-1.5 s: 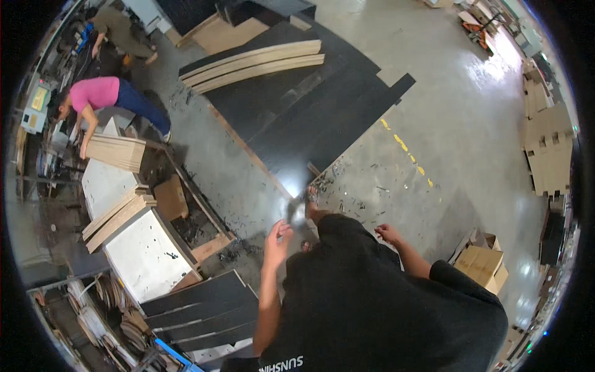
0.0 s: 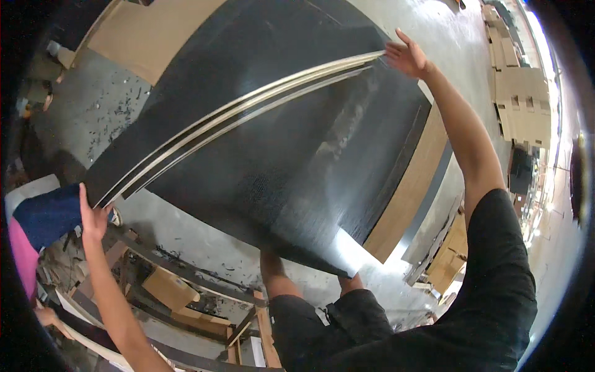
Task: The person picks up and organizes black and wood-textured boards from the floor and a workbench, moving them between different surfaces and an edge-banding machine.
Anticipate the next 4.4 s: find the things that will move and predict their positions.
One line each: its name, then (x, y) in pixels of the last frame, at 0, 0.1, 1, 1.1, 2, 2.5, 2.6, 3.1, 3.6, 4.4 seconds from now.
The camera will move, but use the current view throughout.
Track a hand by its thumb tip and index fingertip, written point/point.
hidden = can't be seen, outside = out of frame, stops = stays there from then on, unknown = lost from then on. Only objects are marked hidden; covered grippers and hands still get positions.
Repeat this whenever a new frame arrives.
bundle of long black boards: (221, 97) (227, 100) (227, 99) (228, 99) (289, 206) (382, 222) (399, 223) (418, 232) (411, 167) (406, 154)
left hand: (81, 186)/(96, 179) (80, 186)/(95, 180) (80, 185)/(93, 180) (81, 184)/(93, 179) (130, 301)/(135, 292) (226, 360)/(218, 349) (245, 366)/(236, 355) (286, 359)/(280, 343) (333, 299)/(315, 291) (345, 264)/(330, 262)
right hand: (400, 29)/(387, 45) (390, 29)/(374, 45) (371, 38)/(363, 49) (371, 37)/(362, 48) (397, 131)/(388, 132) (454, 134)/(444, 133) (463, 137)/(452, 135) (488, 131)/(478, 129) (446, 81)/(439, 82) (434, 79)/(428, 80)

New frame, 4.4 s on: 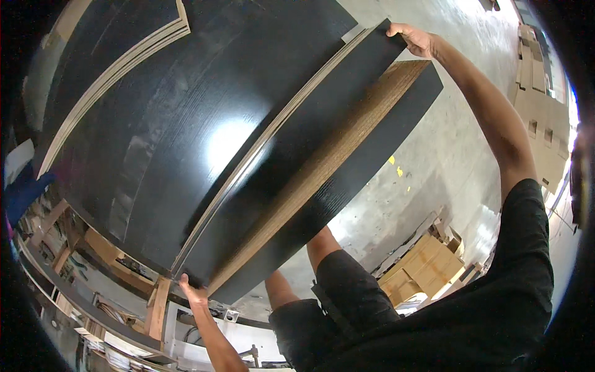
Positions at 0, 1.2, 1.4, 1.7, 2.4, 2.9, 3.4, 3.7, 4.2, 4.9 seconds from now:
bundle of long black boards: (286, 156) (294, 165) (320, 128) (325, 124) (260, 205) (248, 227) (255, 205) (272, 194) stops
bundle of long black boards: (93, 74) (93, 74) (93, 74) (93, 74) (93, 74) (93, 74) (93, 74) (93, 74) (93, 74) (115, 89)
left hand: (184, 274)/(185, 264) (163, 210)/(168, 191) (279, 111)/(281, 112) (307, 106)/(299, 111) (184, 256)/(194, 242) (196, 254)/(199, 237) (188, 272)/(211, 252) (195, 271)/(211, 255) (72, 231)/(83, 224) (38, 170)/(46, 161)
right hand: (387, 33)/(379, 36) (467, 75)/(441, 74) (427, 127)/(389, 121) (401, 130)/(369, 120) (262, 255)/(243, 251) (256, 260)/(237, 252) (268, 247)/(247, 242) (268, 245)/(247, 241) (415, 230)/(416, 221) (83, 173)/(100, 159)

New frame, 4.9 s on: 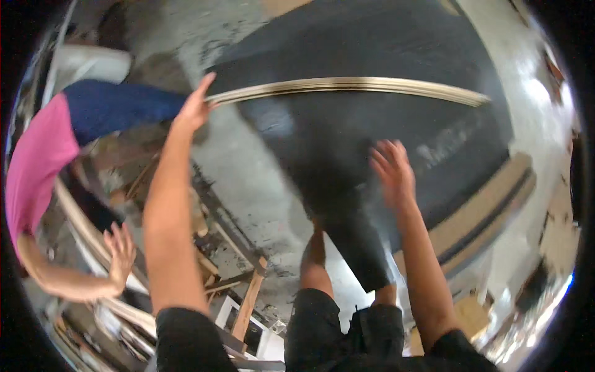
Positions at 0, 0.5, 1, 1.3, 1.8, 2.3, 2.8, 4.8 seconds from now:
bundle of long black boards: (349, 74) (367, 105) (441, 204) (461, 229) (462, 223) (468, 233) (468, 224) (473, 241)
left hand: (207, 78)/(211, 78) (220, 231)/(220, 219) (291, 321)/(280, 310) (340, 326)/(333, 315) (371, 312)/(362, 304) (406, 307)/(399, 294) (404, 296)/(389, 284) (396, 310)/(391, 296)
right hand: (398, 147)/(388, 142) (396, 142)/(372, 133) (473, 262)/(458, 240) (487, 267)/(475, 255) (480, 257)/(476, 249) (492, 247)/(479, 239) (496, 244)/(482, 236) (540, 174)/(531, 173)

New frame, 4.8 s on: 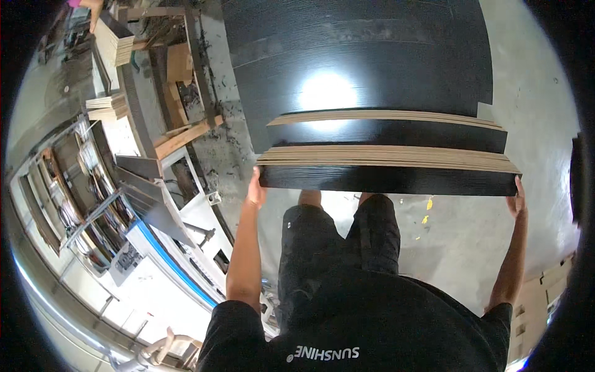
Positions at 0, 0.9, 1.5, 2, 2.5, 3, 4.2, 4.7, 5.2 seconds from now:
bundle of long black boards: (389, 177) (375, 166) (353, 161) (382, 171) (400, 172) (400, 162) stops
left hand: (254, 166)/(267, 161) (258, 188)/(281, 160) (272, 180)/(285, 159) (272, 170)/(272, 164) (256, 168)/(258, 166) (346, 128)/(334, 111) (338, 156)/(318, 140) (287, 221)/(283, 217) (257, 250)/(255, 244)
right hand: (518, 177)/(508, 172) (252, 164)/(277, 141) (269, 168)/(280, 142) (503, 165)/(517, 163) (508, 174)/(505, 171) (516, 199)/(496, 179) (521, 190)/(524, 190) (427, 129)/(442, 97) (280, 175)/(266, 162)

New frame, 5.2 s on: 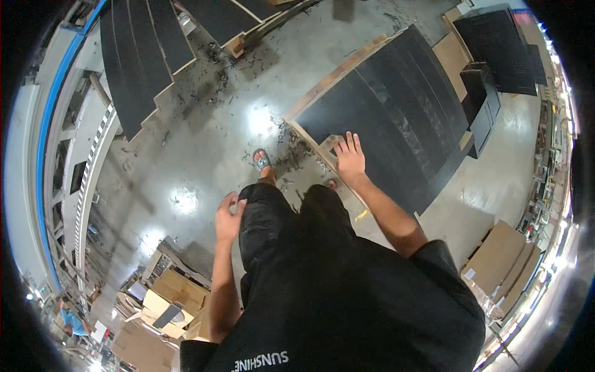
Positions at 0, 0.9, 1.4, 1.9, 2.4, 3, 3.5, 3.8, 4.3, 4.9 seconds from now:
bunch of black wood-grain strips: (139, 56) (139, 56) (139, 56) (139, 56) (139, 56) (139, 41) (145, 40) (148, 35) (151, 27) (157, 16)
small stack of black wood-grain strips: (237, 11) (237, 11) (237, 11) (237, 11) (237, 11) (237, 11) outside outside outside outside
left hand: (243, 202)/(234, 193) (205, 127)/(196, 116) (195, 100)/(189, 89) (192, 105)/(191, 92) (189, 105)/(187, 92) (137, 100)/(122, 110) (129, 105)/(134, 129) (133, 96)/(141, 114) (139, 83)/(151, 100) (156, 51)/(161, 69)
right hand: (338, 160)/(338, 142) (329, 152)/(334, 147) (334, 163)/(341, 154) (340, 168)/(343, 149) (337, 160)/(345, 146) (287, 43)/(300, 33) (243, 9)/(262, 8) (244, 16)/(263, 14) (190, 46)/(202, 37) (178, 40)/(196, 35)

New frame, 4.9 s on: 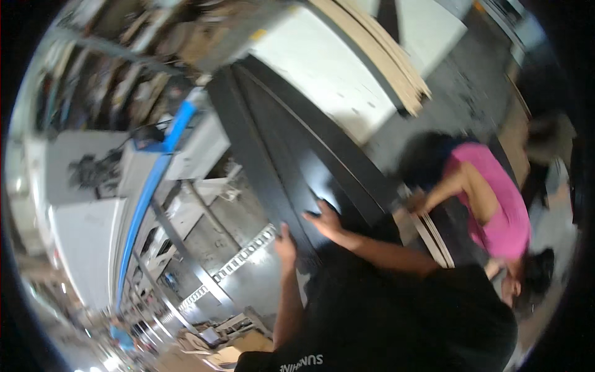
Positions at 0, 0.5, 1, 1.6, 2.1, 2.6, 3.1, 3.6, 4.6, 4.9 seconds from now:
bunch of black wood-grain strips: (265, 163) (249, 176) (263, 163) (286, 154) (290, 139) (289, 146) (302, 142) (289, 157) (314, 119) (314, 121)
small stack of black wood-grain strips: (325, 135) (325, 135) (325, 135) (325, 135) (328, 144) (318, 126) (330, 114) (327, 113) (317, 97) (317, 100)
left hand: (282, 225)/(285, 231) (267, 225)/(276, 226) (285, 203)/(294, 206) (305, 185)/(305, 191) (323, 184)/(323, 191) (346, 187)/(333, 201) (346, 188)/(352, 195) (325, 219)/(329, 227) (383, 173)/(370, 175) (361, 156)/(341, 161)
right hand: (302, 215)/(316, 202) (320, 202)/(333, 192) (334, 188)/(345, 183) (339, 176)/(348, 161) (351, 169)/(360, 153) (360, 160)/(372, 158) (369, 166)/(375, 153) (378, 163)/(383, 152) (373, 162)/(379, 142) (375, 163)/(380, 142)

